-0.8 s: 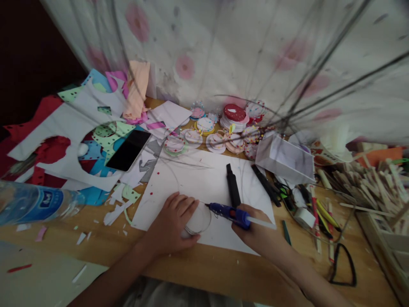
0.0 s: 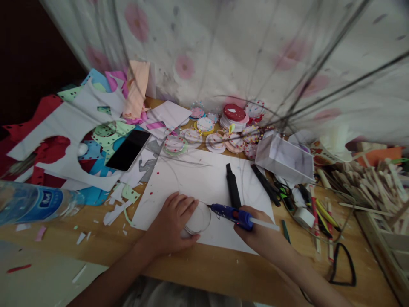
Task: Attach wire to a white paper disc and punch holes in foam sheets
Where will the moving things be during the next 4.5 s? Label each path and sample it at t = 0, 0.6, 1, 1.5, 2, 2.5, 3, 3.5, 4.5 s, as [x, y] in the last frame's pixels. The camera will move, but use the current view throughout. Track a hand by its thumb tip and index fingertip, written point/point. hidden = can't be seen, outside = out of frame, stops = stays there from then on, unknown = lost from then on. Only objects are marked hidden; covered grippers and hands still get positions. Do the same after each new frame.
blue hot glue gun: [234, 216] [236, 217] [236, 217] [237, 218] [239, 223] [240, 224] [240, 223] [235, 216] [230, 208]
right hand: [240, 223]/[241, 226] [242, 225]/[243, 228] [242, 227]/[243, 229] [243, 227]/[244, 230] [246, 231]/[245, 233] [247, 234]/[245, 236] [247, 233]/[245, 235] [242, 225]/[241, 227] [235, 217]/[235, 220]

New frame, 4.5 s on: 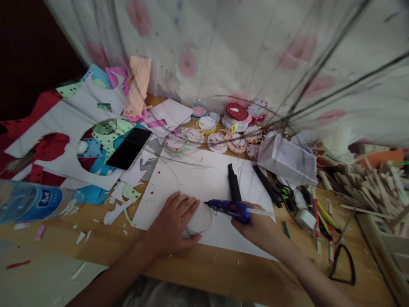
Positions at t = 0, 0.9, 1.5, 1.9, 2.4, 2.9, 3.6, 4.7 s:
blue hot glue gun: [231, 209] [232, 210] [234, 211] [232, 213] [232, 212] [234, 215] [237, 218] hidden
right hand: [237, 218]/[237, 221] [237, 219]/[237, 221] [240, 220]/[239, 222] [238, 221]/[237, 223] [237, 220]/[235, 223] [241, 223]/[239, 225] [243, 225]/[242, 228] unknown

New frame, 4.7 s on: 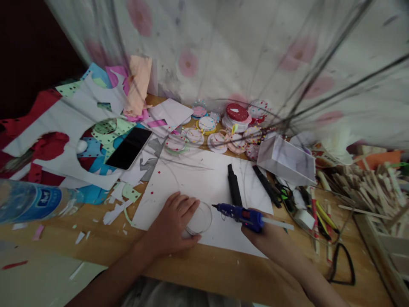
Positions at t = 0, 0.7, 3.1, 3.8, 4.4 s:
blue hot glue gun: hidden [244, 210] [332, 264] [327, 260] [327, 260]
white paper disc with wire: [198, 218] [198, 218] [200, 219] [201, 212] [231, 190]
left hand: [198, 235]/[201, 203] [198, 234]/[200, 203] [198, 232]/[205, 208] [197, 224]/[205, 201] [219, 217]/[216, 170]

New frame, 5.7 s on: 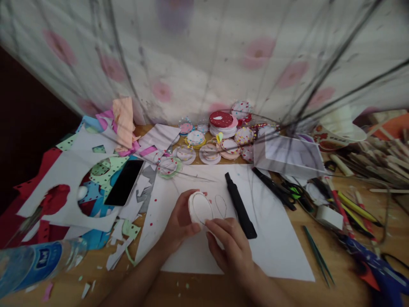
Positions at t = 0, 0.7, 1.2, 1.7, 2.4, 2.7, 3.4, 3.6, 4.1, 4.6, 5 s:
white paper disc with wire: [200, 210] [202, 214] [202, 212] [197, 205] [206, 209] [206, 207] [208, 211] [209, 211] [209, 218] [205, 208] [204, 199]
left hand: [201, 227]/[198, 192] [199, 243]/[198, 197] [201, 233]/[200, 195] [193, 211]/[195, 190] [193, 212]/[201, 203] [195, 210]/[199, 200] [198, 213]/[203, 202] [197, 216]/[201, 203] [195, 212]/[198, 208] [191, 204]/[191, 202] [193, 202]/[192, 201]
right hand: [212, 234]/[208, 221] [218, 235]/[204, 229] [217, 234]/[203, 225] [233, 241]/[223, 235] [224, 206]/[224, 203] [220, 209]/[216, 213] [220, 210]/[216, 216] [221, 209]/[217, 213] [220, 212]/[214, 213] [223, 210]/[214, 207] [206, 217]/[205, 214]

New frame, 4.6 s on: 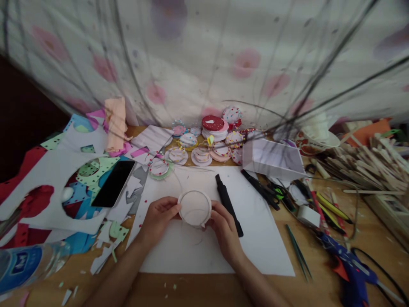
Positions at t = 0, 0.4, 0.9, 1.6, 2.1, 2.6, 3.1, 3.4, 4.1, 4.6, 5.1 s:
white paper disc with wire: [194, 208] [194, 199] [198, 200] [204, 235] [203, 235] [193, 211] [181, 212] [184, 214] [186, 220] [187, 220] [184, 215]
left hand: [181, 204]/[181, 203] [182, 203]/[182, 202] [190, 209]/[190, 209] [188, 238]/[186, 254] [187, 238]/[184, 250] [174, 211]/[185, 206] [181, 231]/[182, 191] [188, 231]/[187, 194] [184, 248]/[189, 197] [186, 252]/[190, 198] [189, 231]/[189, 195]
right hand: [211, 210]/[203, 207] [195, 217]/[194, 214] [205, 208]/[204, 213] [214, 215]/[209, 218] [214, 218]/[206, 217] [205, 217]/[208, 226] [204, 228]/[215, 245] [200, 244]/[193, 235] [202, 234]/[189, 233] [200, 239]/[187, 236] [204, 237]/[186, 230]

